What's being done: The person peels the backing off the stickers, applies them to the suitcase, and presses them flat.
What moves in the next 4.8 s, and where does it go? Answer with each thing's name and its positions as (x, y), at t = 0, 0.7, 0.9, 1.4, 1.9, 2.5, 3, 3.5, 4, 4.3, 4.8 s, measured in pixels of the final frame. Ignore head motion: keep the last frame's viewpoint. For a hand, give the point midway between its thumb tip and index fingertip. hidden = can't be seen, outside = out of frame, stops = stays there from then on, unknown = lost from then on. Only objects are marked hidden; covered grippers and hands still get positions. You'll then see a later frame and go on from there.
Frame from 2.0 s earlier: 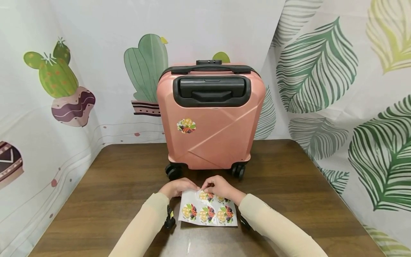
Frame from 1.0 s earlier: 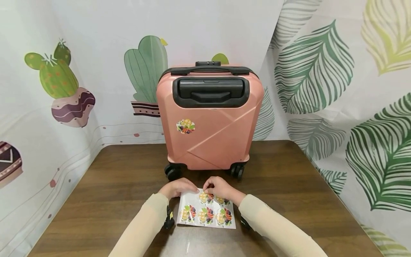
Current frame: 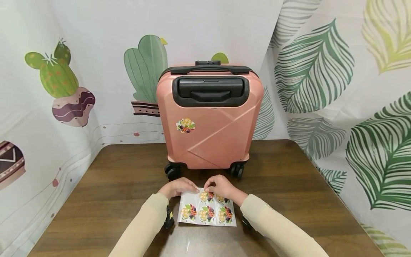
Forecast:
colorful fruit sticker: (207, 196) (207, 195) (208, 195) (208, 195) (209, 195) (209, 194) (210, 193) (211, 192) (210, 191) (210, 186) (212, 176)
right hand: (205, 191) (206, 191) (207, 191) (208, 189) (209, 189) (210, 188) (211, 187) (212, 186) (212, 185) (213, 182) (217, 172)

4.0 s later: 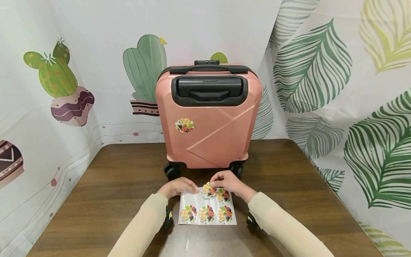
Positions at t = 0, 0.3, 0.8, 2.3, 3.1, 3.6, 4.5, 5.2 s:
colorful fruit sticker: (209, 190) (209, 186) (211, 175) (210, 145) (212, 131) (210, 127) stops
right hand: (212, 184) (213, 181) (216, 172) (218, 144) (220, 131) (219, 127) stops

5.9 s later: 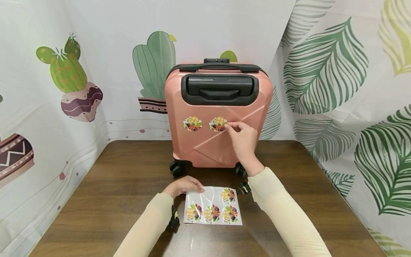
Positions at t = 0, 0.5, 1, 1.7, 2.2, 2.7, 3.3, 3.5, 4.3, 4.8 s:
left hand: (204, 192) (204, 192) (204, 192) (204, 192) (204, 192) (204, 192) (204, 193) (204, 192) (203, 194) (214, 190)
right hand: (226, 123) (226, 123) (227, 124) (229, 126) (232, 144) (231, 172) (229, 188) stops

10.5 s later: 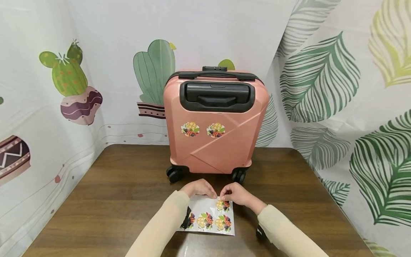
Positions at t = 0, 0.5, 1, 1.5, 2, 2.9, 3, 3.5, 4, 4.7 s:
colorful fruit sticker: (223, 205) (223, 204) (223, 203) (224, 202) (225, 202) (226, 201) (226, 201) (227, 200) stops
right hand: (222, 200) (223, 199) (224, 198) (225, 197) (226, 197) (228, 195) (228, 195) (229, 195) stops

